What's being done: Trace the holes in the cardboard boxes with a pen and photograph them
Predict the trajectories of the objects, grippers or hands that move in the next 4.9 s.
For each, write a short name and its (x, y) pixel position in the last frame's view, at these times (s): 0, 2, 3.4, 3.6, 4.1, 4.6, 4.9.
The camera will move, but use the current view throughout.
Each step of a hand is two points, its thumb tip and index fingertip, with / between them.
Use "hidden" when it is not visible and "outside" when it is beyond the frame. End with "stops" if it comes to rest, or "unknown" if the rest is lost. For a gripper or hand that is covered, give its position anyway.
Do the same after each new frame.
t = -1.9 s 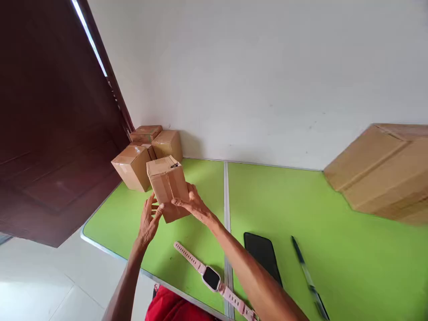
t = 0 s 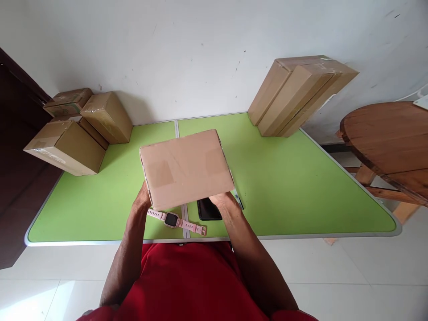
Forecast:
cardboard box with a round corner hole: hidden (161, 171) (152, 193) (157, 193) (153, 193) (173, 174) (174, 169)

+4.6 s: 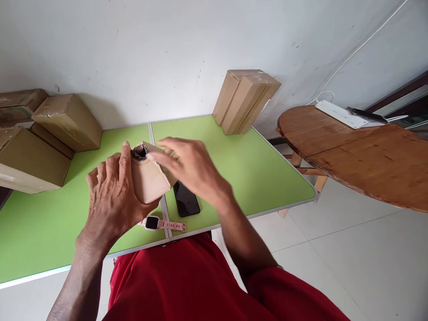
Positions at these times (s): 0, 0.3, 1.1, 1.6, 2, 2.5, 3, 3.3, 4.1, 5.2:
cardboard box with a round corner hole: (148, 176) (150, 171) (158, 174) (158, 180) (157, 181) (157, 181) (159, 180) (160, 179) (145, 175) (142, 174)
black and clear pen: (206, 184) (206, 184) (251, 147) (203, 168) (196, 170) (193, 169) (211, 161) (211, 157) (208, 183) (197, 169)
black smartphone: (186, 196) (186, 196) (186, 196) (186, 196) (186, 196) (186, 196) (186, 196) (186, 196) (186, 196) (202, 198)
left hand: (156, 192)/(127, 145) (161, 190)/(124, 141) (164, 200)/(132, 154) (169, 201)/(132, 159) (170, 201)/(131, 162) (168, 200)/(132, 162) (168, 200)/(132, 162) (168, 201)/(132, 162) (159, 197)/(113, 160) (156, 197)/(110, 163)
right hand: (159, 149)/(159, 153) (222, 174)/(204, 171) (208, 145)/(207, 147) (156, 161)/(149, 155) (153, 161)/(147, 157) (155, 164)/(149, 161) (171, 158)/(167, 161) (173, 154)/(169, 157) (211, 177)/(199, 173) (205, 200)/(194, 193)

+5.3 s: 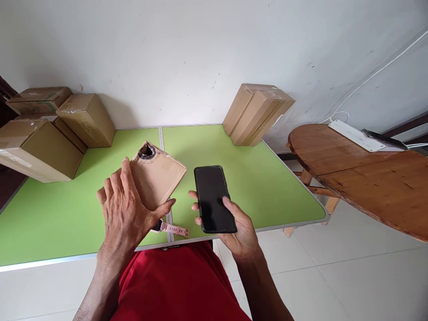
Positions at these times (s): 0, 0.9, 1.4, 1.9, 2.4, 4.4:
black smartphone: (215, 199) hidden (146, 189) (144, 191) (147, 193) (197, 197)
left hand: (166, 197)/(127, 159) (142, 197)/(137, 166) (146, 196)/(134, 166) (146, 194)/(132, 163) (142, 193)/(131, 164) (168, 194)/(124, 159)
right hand: (220, 194)/(201, 190) (188, 171)/(171, 180) (181, 169)/(151, 162) (183, 167)/(166, 173) (184, 170)/(153, 169) (194, 189)/(204, 198)

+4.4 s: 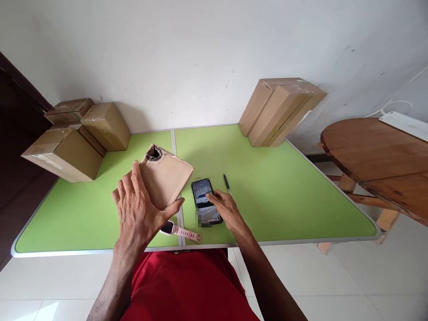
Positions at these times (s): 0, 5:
cardboard box with a round corner hole: (163, 178) (242, 145)
cardboard box with a torn corner and seam: (63, 155) (128, 165)
left hand: (178, 198)/(136, 162) (105, 175)/(114, 164)
right hand: (205, 193)/(217, 203) (141, 163)/(140, 163)

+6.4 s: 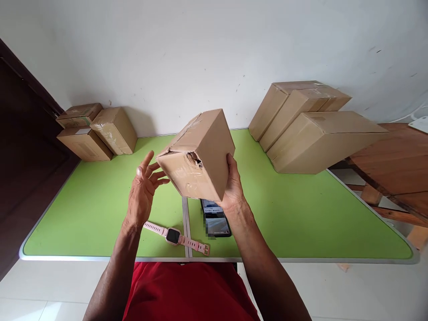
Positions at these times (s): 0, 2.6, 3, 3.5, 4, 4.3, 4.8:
cardboard box with a torn corner and seam: (199, 156) (155, 153) (157, 170) (168, 185) (165, 208) (171, 209) (169, 208)
left hand: (139, 166)/(153, 151) (119, 162)/(127, 171) (136, 154)/(138, 157) (151, 168)/(148, 167) (159, 183)/(156, 175) (167, 186)/(168, 175) (160, 196)/(173, 183)
right hand: (228, 150)/(202, 153) (186, 154)/(181, 153) (171, 192)/(181, 175) (198, 177)/(194, 174) (181, 190)/(176, 177) (185, 188)/(180, 176) (177, 190)/(172, 178)

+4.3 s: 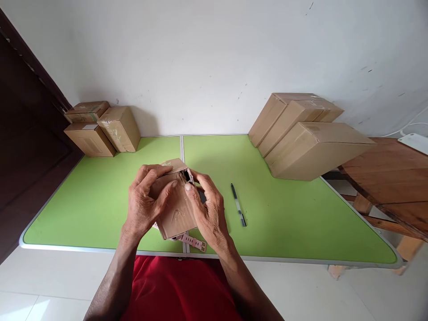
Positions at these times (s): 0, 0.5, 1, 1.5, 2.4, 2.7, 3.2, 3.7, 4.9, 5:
black and clear pen: (238, 204) (238, 204) (238, 204) (238, 204) (238, 204) (238, 204) (245, 200) (233, 191) (242, 202) (245, 201)
left hand: (171, 181)/(172, 170) (164, 190)/(177, 178) (165, 185)/(173, 177) (168, 183)/(173, 172) (165, 180)/(170, 170) (170, 186)/(180, 174) (177, 178)/(176, 166) (179, 178)/(179, 168) (180, 180)/(180, 172) (179, 181)/(180, 172)
right hand: (188, 183)/(184, 172) (181, 184)/(176, 173) (179, 186)/(177, 176) (182, 183)/(184, 175) (211, 182)/(209, 175) (256, 214)/(240, 197) (260, 198)/(253, 203) (202, 184)/(199, 175) (207, 190)/(203, 190) (208, 190)/(204, 190)

